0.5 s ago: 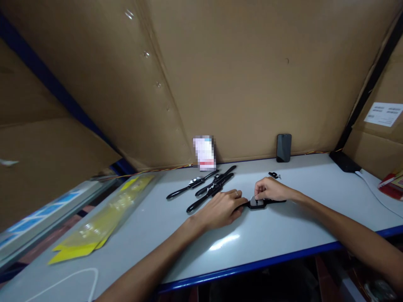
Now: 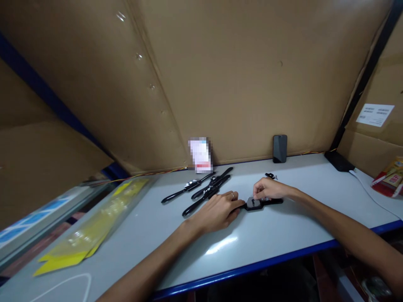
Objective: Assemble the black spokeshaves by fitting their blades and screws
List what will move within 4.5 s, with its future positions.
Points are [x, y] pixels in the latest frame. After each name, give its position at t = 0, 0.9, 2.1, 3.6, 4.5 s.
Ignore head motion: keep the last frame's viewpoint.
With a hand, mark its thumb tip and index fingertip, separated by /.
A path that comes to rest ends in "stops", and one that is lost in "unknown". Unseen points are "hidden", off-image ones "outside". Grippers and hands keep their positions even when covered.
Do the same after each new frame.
black blade cap plate: [269, 175] [269, 175] [253, 203] stops
small metal screw: [275, 177] [275, 177] hidden [268, 179] [252, 198]
right hand: [255, 199]/[256, 199] [279, 168]/[277, 170] [255, 202]/[257, 204] [272, 181]/[268, 184] [261, 199]/[250, 203]

